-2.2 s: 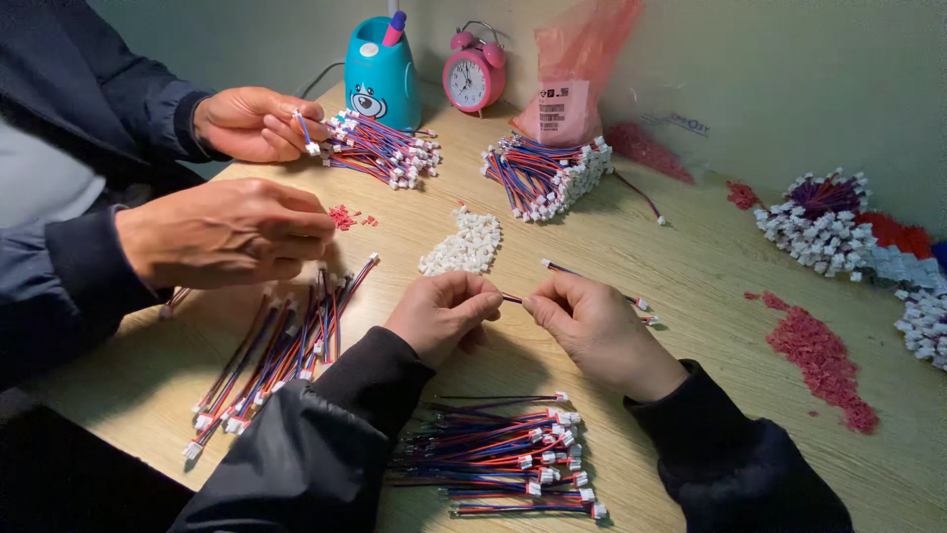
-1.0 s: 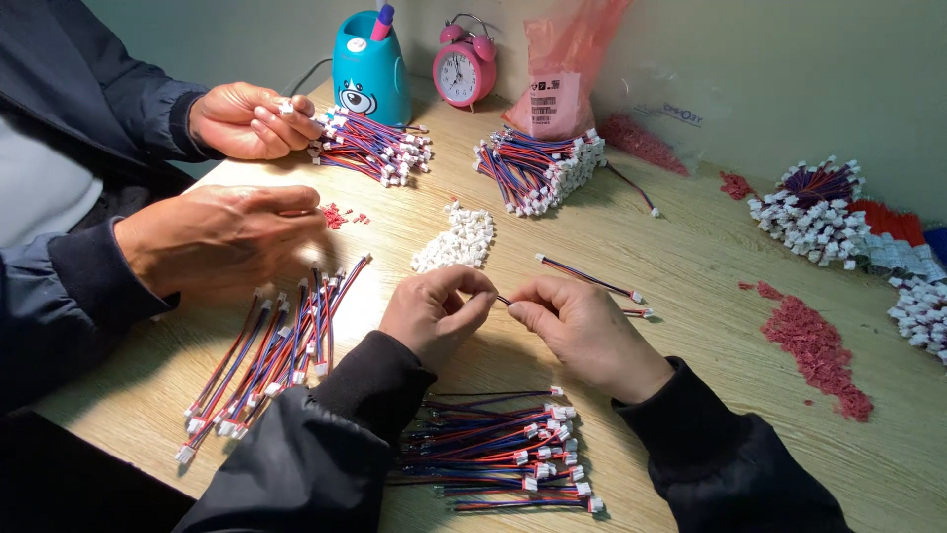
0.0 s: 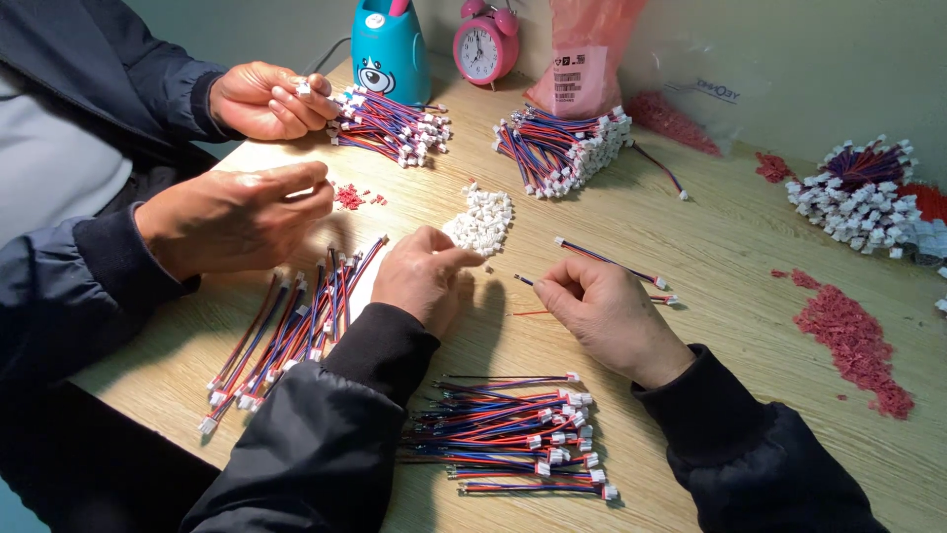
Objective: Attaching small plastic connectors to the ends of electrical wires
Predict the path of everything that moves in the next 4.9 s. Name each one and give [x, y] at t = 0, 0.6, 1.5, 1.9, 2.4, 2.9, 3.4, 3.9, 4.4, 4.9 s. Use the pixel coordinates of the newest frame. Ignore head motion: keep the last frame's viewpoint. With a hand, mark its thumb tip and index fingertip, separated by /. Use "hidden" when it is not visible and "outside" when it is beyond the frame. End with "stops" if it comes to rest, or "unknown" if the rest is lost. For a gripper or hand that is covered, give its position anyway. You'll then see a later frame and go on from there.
left hand: [463, 269]/[477, 265] [488, 273]/[484, 268] [510, 281]/[512, 270] [513, 284]/[515, 272] [515, 286]/[514, 274] [522, 295]/[521, 281] [523, 296]/[524, 281] [511, 281]/[512, 272] [513, 282]/[516, 274] [517, 287]/[520, 277]
right hand: [543, 291]/[541, 294] [537, 295]/[537, 299] [546, 294]/[547, 297] [542, 296]/[545, 300] [545, 296]/[546, 300] [545, 307]/[548, 311] [541, 302]/[545, 311] [528, 296]/[523, 292] [544, 293]/[545, 296] [542, 292]/[547, 298]

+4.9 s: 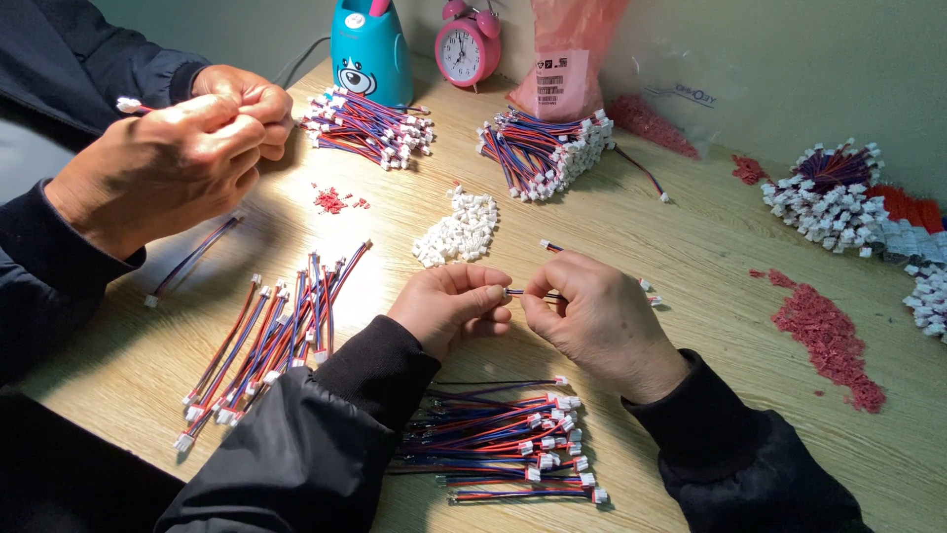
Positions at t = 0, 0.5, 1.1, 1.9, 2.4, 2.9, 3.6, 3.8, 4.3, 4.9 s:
red, blue and black wire bundle: [522, 295] [565, 283] [568, 305] [568, 305] [568, 305] hidden hidden hidden hidden hidden
red, blue and black wire bundle: [500, 382] [500, 382] [501, 365] [531, 313] [543, 294] [534, 293] [523, 282] [520, 287] [521, 298] [522, 300]
small white plastic connector: [505, 293] [533, 278] [543, 300] [543, 300] [543, 300] hidden hidden hidden hidden hidden
left hand: [504, 291]/[506, 281] [495, 282]/[495, 260] [501, 279]/[505, 253] [518, 311]/[521, 318] [491, 301]/[493, 304] [491, 273]/[500, 280] [498, 280]/[499, 282] [503, 281]/[500, 282] [496, 282]/[497, 286] [502, 296]/[499, 292]
right hand: [529, 297]/[534, 303] [557, 289]/[554, 283] [534, 354]/[556, 348] [520, 326]/[522, 293] [579, 301]/[579, 273] [546, 297]/[541, 300] [526, 277]/[529, 291] [526, 288]/[523, 278] [525, 301]/[525, 306] [527, 303]/[525, 307]

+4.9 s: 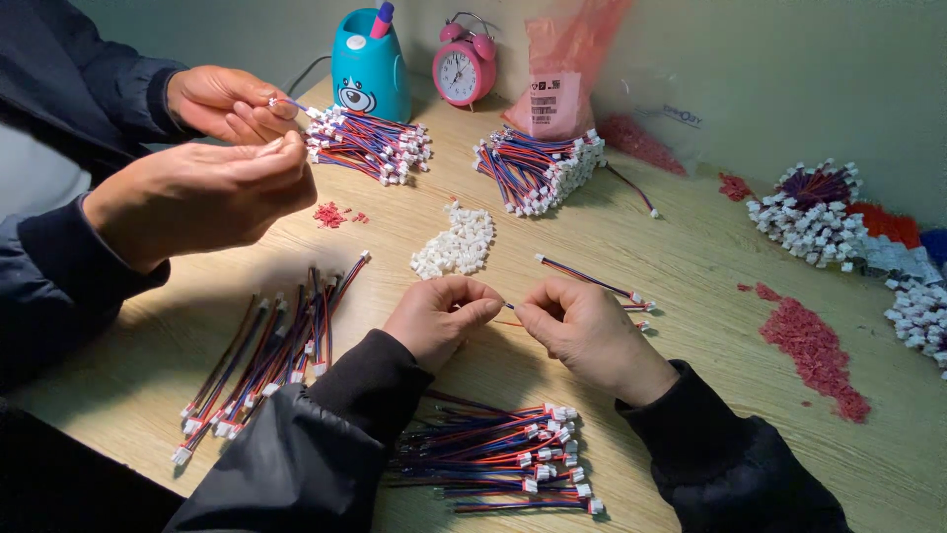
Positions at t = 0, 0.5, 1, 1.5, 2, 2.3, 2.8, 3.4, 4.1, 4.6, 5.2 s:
left hand: [499, 307]/[495, 303] [439, 260]/[440, 255] [444, 294]/[451, 288] [492, 288]/[484, 287] [494, 295]/[498, 292] [495, 298]/[500, 291] [495, 298]/[500, 292] [502, 306]/[504, 296] [508, 308]/[509, 304] stops

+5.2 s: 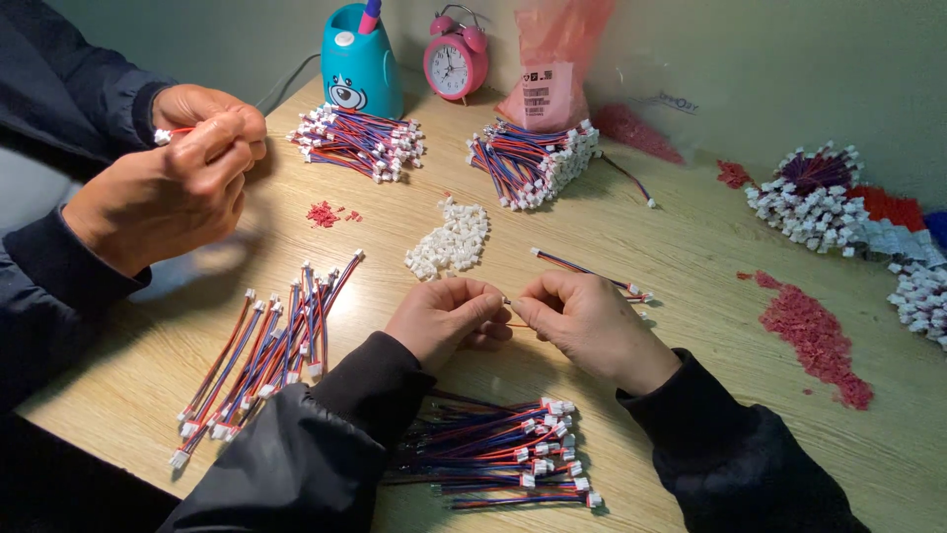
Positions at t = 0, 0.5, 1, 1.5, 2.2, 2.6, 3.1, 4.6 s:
red, blue and black wire bundle: [518, 311] [515, 312] [517, 308] [516, 308] [560, 334] [523, 313] [515, 302] [516, 309]
right hand: [519, 312]/[520, 320] [516, 305]/[517, 315] [520, 316]/[515, 316] [515, 303]/[516, 305] [520, 311]/[520, 323] [523, 315]/[519, 313] [516, 291]/[512, 301] [518, 299]/[520, 307]

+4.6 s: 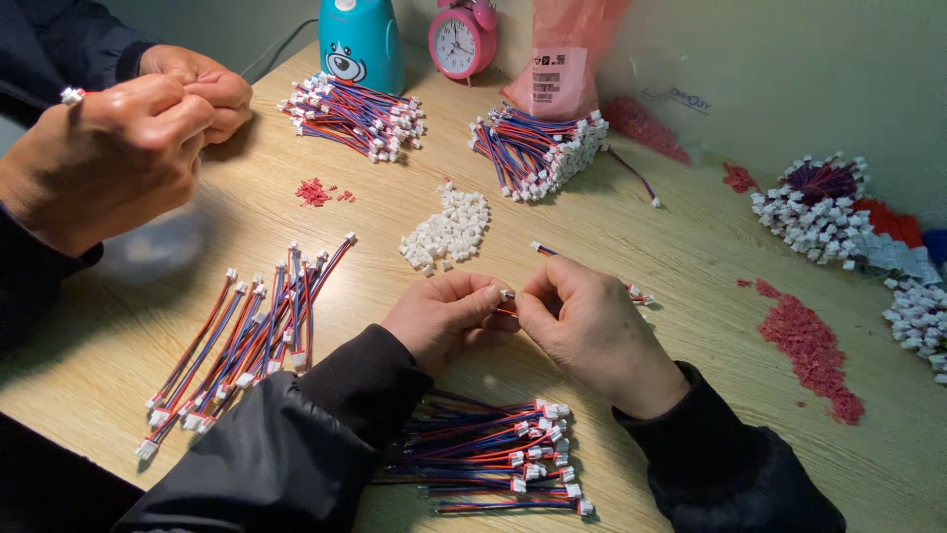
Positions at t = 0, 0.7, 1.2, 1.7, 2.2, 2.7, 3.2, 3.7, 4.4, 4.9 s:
red, blue and black wire bundle: [516, 306] [514, 314] [530, 294] [533, 295] [536, 296] [536, 297] [529, 295] [538, 291] [543, 296] [605, 305]
small white plastic connector: [505, 295] [499, 287] [495, 282] [497, 285] [500, 288] [499, 287] [502, 288] [499, 284] [517, 291] [562, 305]
left hand: [499, 291]/[506, 293] [507, 295]/[510, 294] [493, 278]/[495, 285] [494, 280]/[499, 288] [494, 282]/[500, 289] [495, 282]/[498, 290] [496, 285]/[500, 292] [497, 284]/[502, 287] [505, 296]/[509, 286] [506, 295]/[510, 267]
right hand: [521, 298]/[523, 306] [519, 299]/[514, 302] [507, 305]/[508, 303] [515, 298]/[516, 295] [518, 290]/[529, 296] [521, 286]/[530, 298] [518, 287]/[526, 299] [509, 298]/[514, 273] [536, 290]/[527, 297] [554, 200]/[552, 196]

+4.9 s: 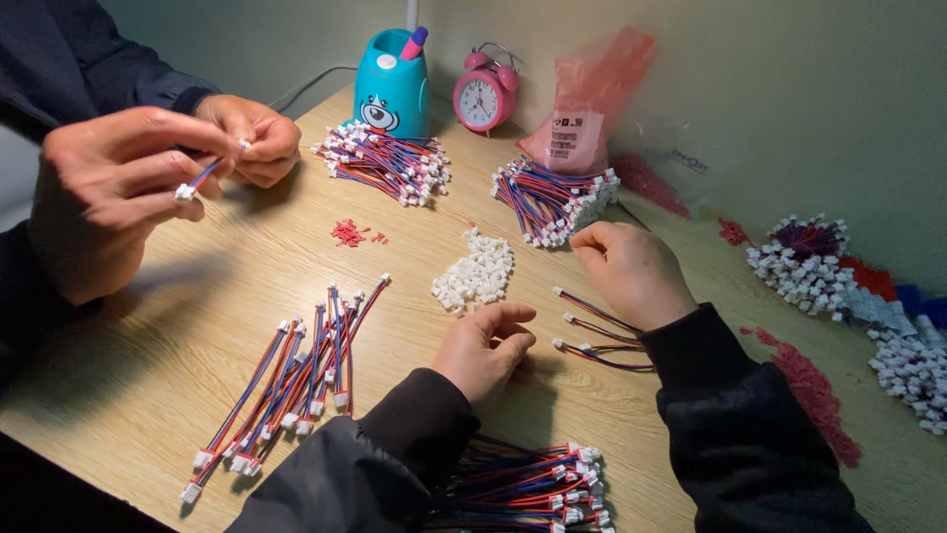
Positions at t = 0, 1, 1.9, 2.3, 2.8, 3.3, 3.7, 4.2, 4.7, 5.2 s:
red, blue and black wire bundle: hidden [522, 463] [548, 356] [567, 339] [535, 337] [538, 321] [535, 320] [536, 317] [533, 327] [546, 326]
left hand: [531, 338]/[533, 311] [527, 342]/[527, 313] [565, 363]/[561, 336] [527, 342]/[529, 344] [520, 338]/[520, 338] [520, 321]/[519, 316] [522, 320]/[519, 314] [524, 317]/[521, 315] [523, 322]/[523, 325] [458, 299]/[466, 299]
right hand: [579, 251]/[575, 246] [561, 464]/[569, 456] [569, 373]/[575, 350] [608, 348]/[607, 322] [543, 336]/[538, 340] [559, 326]/[556, 335] [555, 329]/[552, 337] [556, 323]/[552, 335] [546, 330]/[537, 333] [550, 328]/[549, 332]

